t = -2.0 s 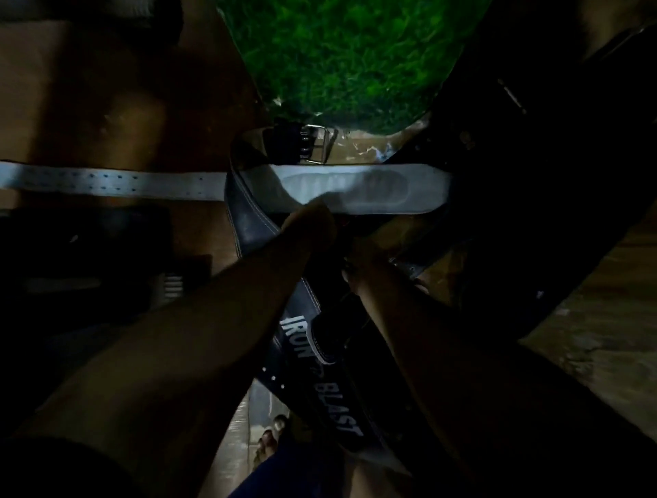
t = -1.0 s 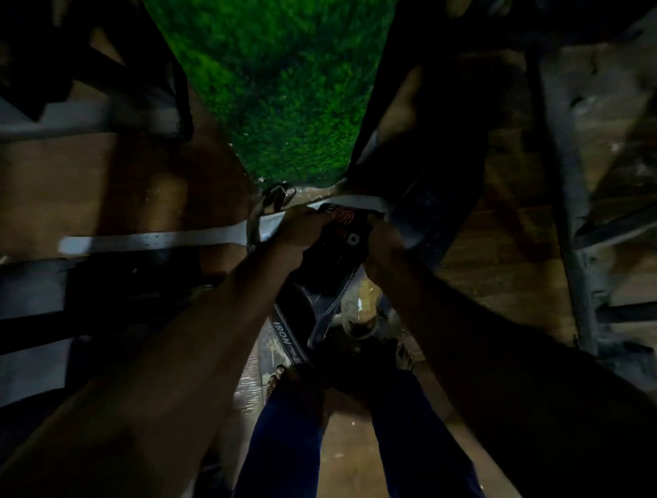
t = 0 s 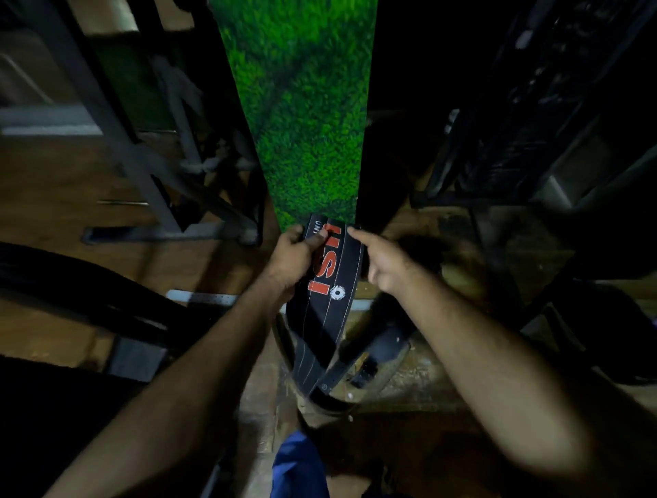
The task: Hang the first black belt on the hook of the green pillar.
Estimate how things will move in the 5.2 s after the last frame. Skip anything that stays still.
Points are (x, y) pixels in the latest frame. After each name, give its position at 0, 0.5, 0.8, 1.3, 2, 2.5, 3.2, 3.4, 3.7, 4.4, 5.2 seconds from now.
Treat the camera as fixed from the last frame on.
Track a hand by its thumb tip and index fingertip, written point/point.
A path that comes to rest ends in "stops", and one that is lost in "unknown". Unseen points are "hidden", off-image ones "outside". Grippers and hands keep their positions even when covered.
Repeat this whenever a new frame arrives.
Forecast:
black USI belt with red logo: (328, 272) (329, 317) (316, 324) (247, 309) (303, 223) (333, 124) (240, 103) (250, 101) (269, 124) (252, 118) (253, 4)
left hand: (328, 237)/(326, 238) (304, 176)/(313, 204) (293, 120)/(284, 171) (207, 28)/(221, 68) outside outside outside outside outside unknown
right hand: (340, 231)/(338, 241) (336, 203)/(324, 206) (340, 81)/(329, 118) (270, 48)/(257, 108) outside outside outside unknown

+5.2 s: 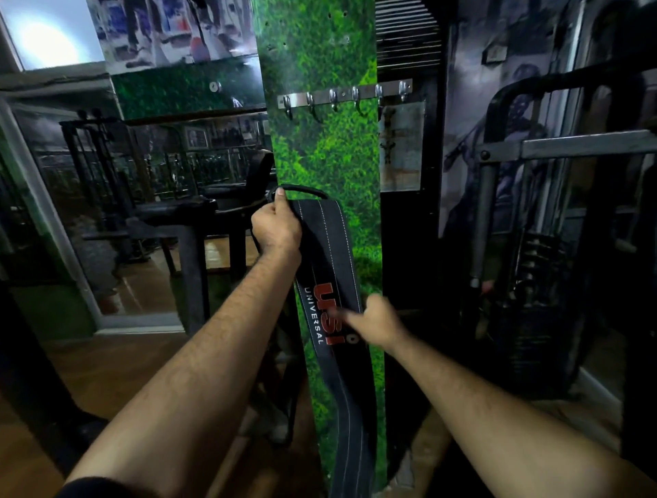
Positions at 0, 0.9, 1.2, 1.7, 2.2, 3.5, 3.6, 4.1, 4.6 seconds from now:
black USI belt with red logo: (332, 313) (319, 334) (291, 366) (280, 403) (298, 395) (409, 268) (409, 257) (414, 251) (412, 253)
left hand: (279, 190)/(289, 220) (268, 220)/(270, 242) (272, 232)/(274, 258) (249, 241)/(275, 252) (272, 225)/(278, 230) (380, 127)/(386, 141) (386, 112)/(392, 124) (393, 113)/(399, 123) (397, 159)/(403, 171)
right hand: (326, 309)/(353, 322) (331, 248)/(334, 259) (316, 231)/(296, 261) (294, 274)/(294, 273) (311, 263)/(303, 272) (414, 132)/(411, 143) (419, 116)/(417, 126) (419, 121)/(413, 132) (407, 174)/(411, 171)

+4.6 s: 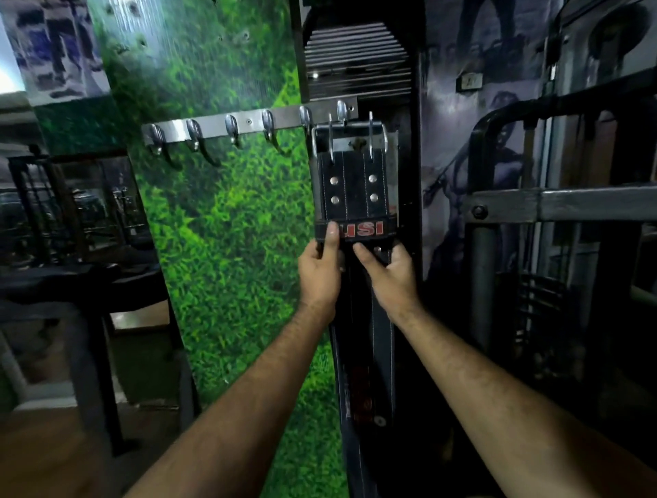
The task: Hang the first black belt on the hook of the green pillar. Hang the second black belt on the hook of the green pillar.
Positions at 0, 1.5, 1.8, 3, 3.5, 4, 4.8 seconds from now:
black USI belt with red logo: (368, 395) (363, 393) (366, 416) hidden hidden hidden hidden
left hand: (335, 226)/(348, 243) outside outside unknown
right hand: (356, 248)/(364, 240) outside outside outside unknown

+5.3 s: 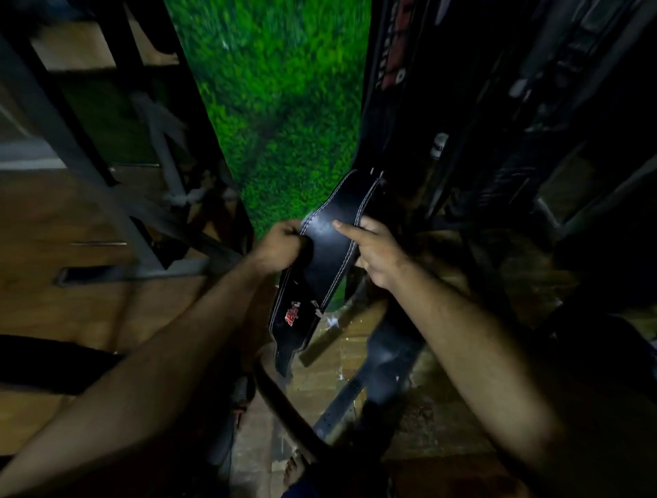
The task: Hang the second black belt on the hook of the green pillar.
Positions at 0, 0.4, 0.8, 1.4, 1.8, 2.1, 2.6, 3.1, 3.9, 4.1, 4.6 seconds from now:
black belt with white lining and small red logo: (318, 262) (370, 274) (373, 273) (224, 241) (181, 160) (221, 183) (326, 150) (256, 94) (291, 129) (288, 137) (264, 49)
left hand: (307, 252)/(318, 249) (355, 197)/(351, 207) (344, 61)/(336, 106) outside outside unknown
right hand: (327, 225)/(334, 229) (364, 168)/(365, 191) (365, 7)/(337, 56) outside outside unknown

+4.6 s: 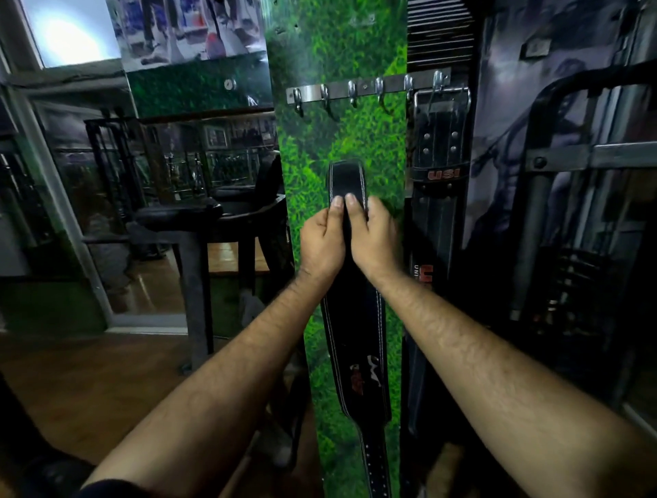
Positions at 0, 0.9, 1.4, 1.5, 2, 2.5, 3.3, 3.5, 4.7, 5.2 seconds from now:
black belt with white lining and small red logo: (354, 334) (344, 356) (311, 358) (308, 366) (303, 406) (293, 408) (377, 355) (408, 342) (397, 281) (407, 298)
left hand: (339, 200)/(345, 231) (306, 214)/(313, 238) (308, 226)/(305, 245) (306, 235)/(302, 253) (292, 256)/(296, 257) (294, 198)/(298, 200) (366, 161)/(372, 163) (382, 148)/(389, 153) (395, 132)/(401, 140) (402, 228)/(404, 231)
right hand: (351, 197)/(362, 221) (326, 260)/(348, 284) (352, 253)/(339, 268) (343, 236)/(330, 261) (310, 235)/(315, 232) (305, 225)/(337, 210) (391, 177)/(390, 176) (401, 155)/(403, 156) (404, 153)/(403, 168) (403, 243)/(405, 255)

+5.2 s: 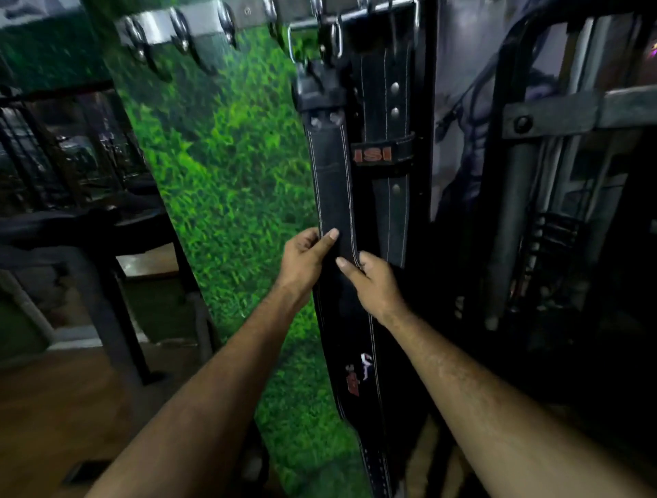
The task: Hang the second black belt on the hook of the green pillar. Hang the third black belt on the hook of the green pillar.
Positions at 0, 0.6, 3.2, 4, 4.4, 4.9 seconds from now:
black belt with white lining and small red logo: (347, 339) (344, 314) hidden (347, 317) stops
left hand: (335, 236)/(338, 239) (340, 327)/(341, 322) outside outside outside (198, 394)/(208, 426)
right hand: (338, 259)/(343, 272) (346, 323)/(345, 320) outside outside (258, 492)/(287, 453) (211, 357)/(233, 350)

